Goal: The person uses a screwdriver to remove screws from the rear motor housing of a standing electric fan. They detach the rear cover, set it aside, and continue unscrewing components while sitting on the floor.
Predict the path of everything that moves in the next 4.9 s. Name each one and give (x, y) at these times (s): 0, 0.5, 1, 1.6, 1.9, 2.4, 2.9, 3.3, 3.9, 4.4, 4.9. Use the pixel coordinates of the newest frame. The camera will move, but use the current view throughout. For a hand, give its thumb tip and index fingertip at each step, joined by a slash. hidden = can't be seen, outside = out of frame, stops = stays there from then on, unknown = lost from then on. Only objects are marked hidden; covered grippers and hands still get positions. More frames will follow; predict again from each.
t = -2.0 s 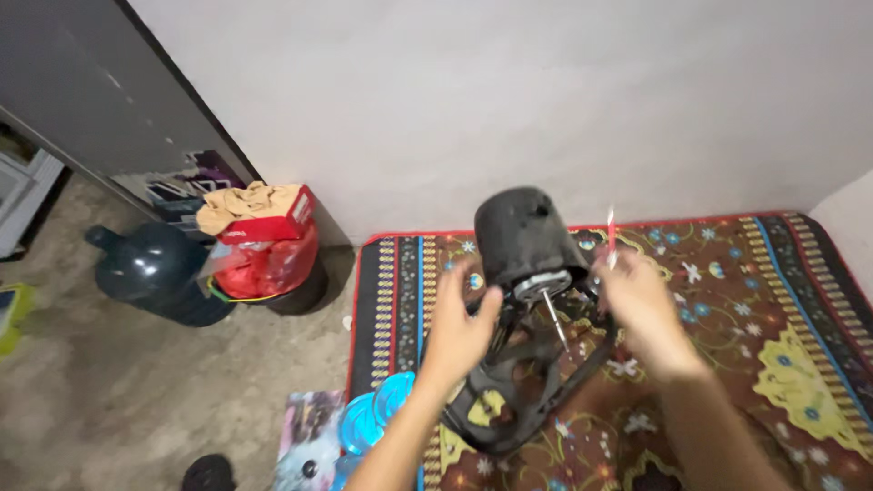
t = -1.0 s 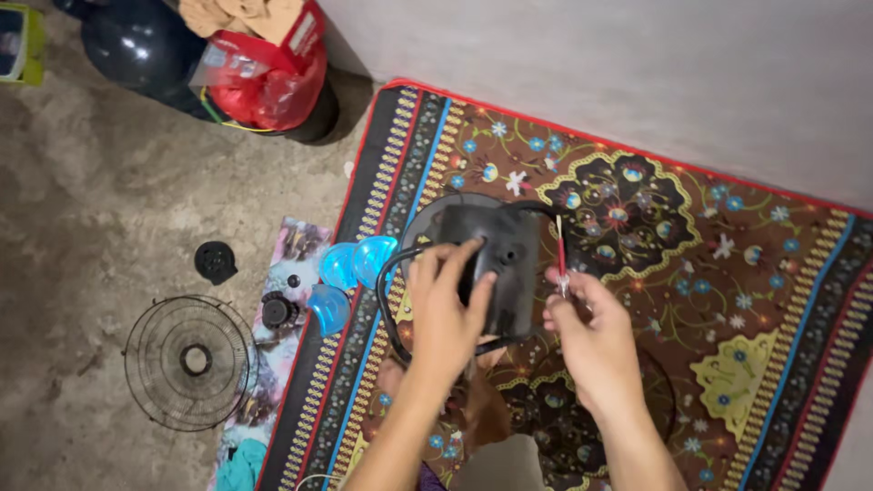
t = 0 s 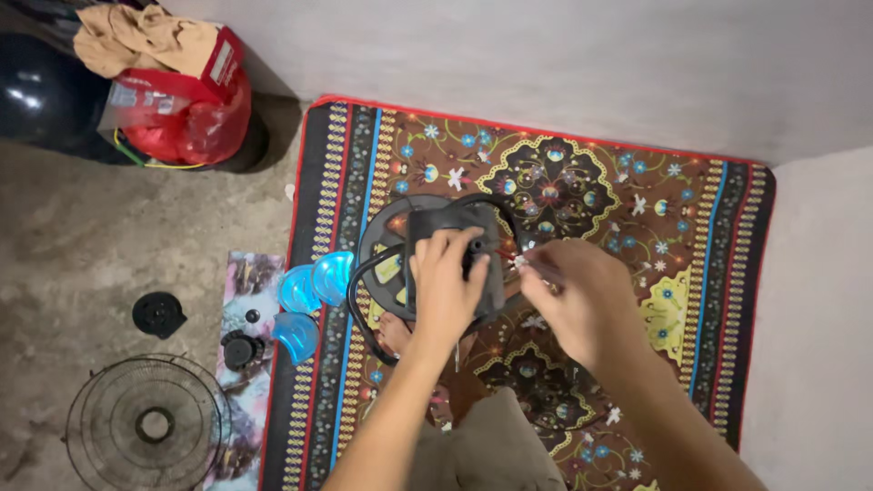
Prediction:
red screwdriver with clear handle: (527, 263) (504, 260) hidden hidden hidden hidden hidden hidden hidden hidden hidden
black standing fan body with motor housing: (456, 265) (456, 275) (456, 277) (457, 282) (458, 281) (461, 282) (465, 281) (469, 280) (463, 280) (468, 276) (477, 284)
left hand: (485, 260)/(479, 230) (486, 268)/(480, 242) (489, 267)/(486, 242) (489, 270)/(487, 243) (488, 268)/(487, 244) (490, 266)/(486, 246) (494, 265)/(490, 242) (492, 265)/(489, 241) (493, 266)/(492, 243) (491, 264)/(490, 238) (495, 269)/(489, 246)
right hand: (526, 272)/(535, 258) (512, 270)/(513, 257) (502, 251)/(509, 240) (504, 258)/(497, 246) (500, 254)/(518, 249) (495, 270)/(489, 234) (490, 264)/(495, 240) (500, 269)/(499, 248) (501, 255)/(514, 237) (508, 267)/(505, 251) (513, 270)/(500, 256)

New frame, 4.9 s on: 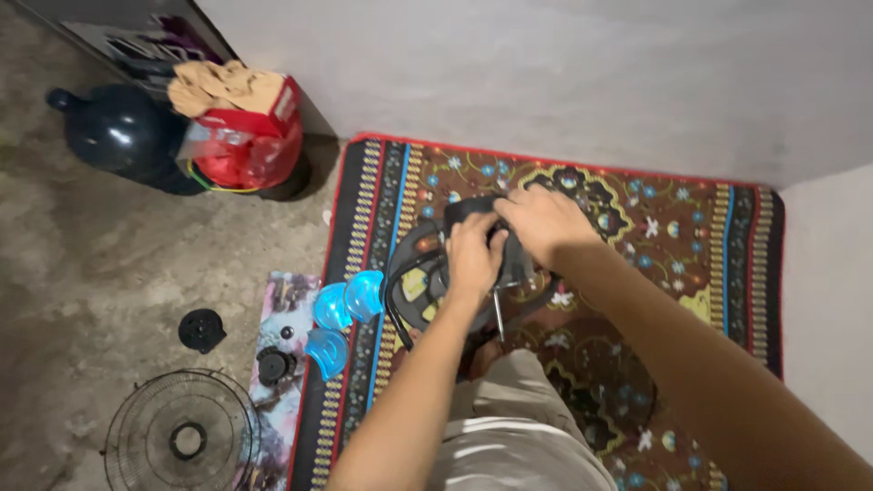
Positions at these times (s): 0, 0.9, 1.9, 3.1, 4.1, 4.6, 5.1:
right hand: (517, 226)/(506, 215) (514, 233)/(520, 222) (520, 232)/(528, 224) (514, 219)/(526, 207) (512, 217)/(533, 212) (516, 229)/(503, 218) (507, 222)/(524, 210)

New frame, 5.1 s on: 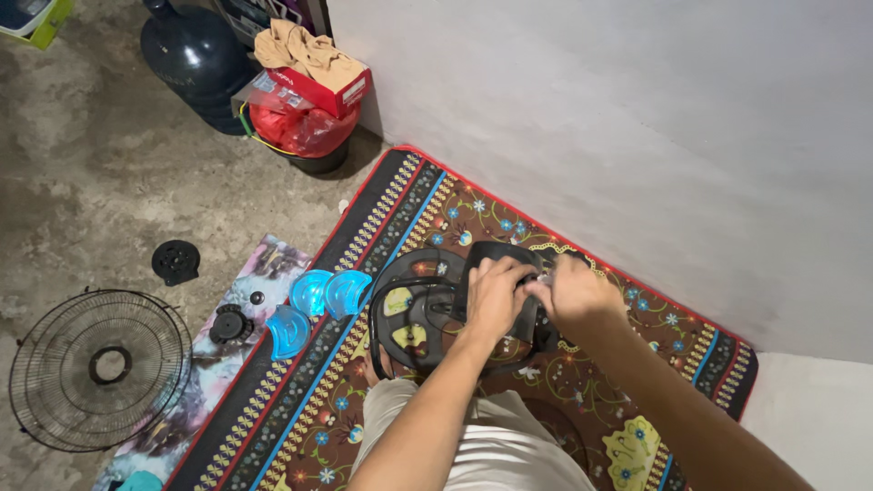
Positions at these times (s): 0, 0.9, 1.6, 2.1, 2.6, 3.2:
red screwdriver with clear handle: (536, 278) (537, 278) (595, 267) (638, 281) (635, 296) (614, 320)
black standing fan body with motor housing: (501, 291) (500, 292) (522, 299) (559, 310) (612, 316) (609, 318)
left hand: (535, 288)/(532, 271) (537, 289)/(533, 272) (558, 275)/(554, 253) (572, 284)/(574, 263) (633, 321)/(632, 292) (641, 339)/(636, 309)
right hand: (535, 282)/(554, 276) (538, 279)/(552, 274) (603, 272)/(605, 245) (668, 280)/(670, 257) (651, 288)/(630, 247) (630, 312)/(593, 268)

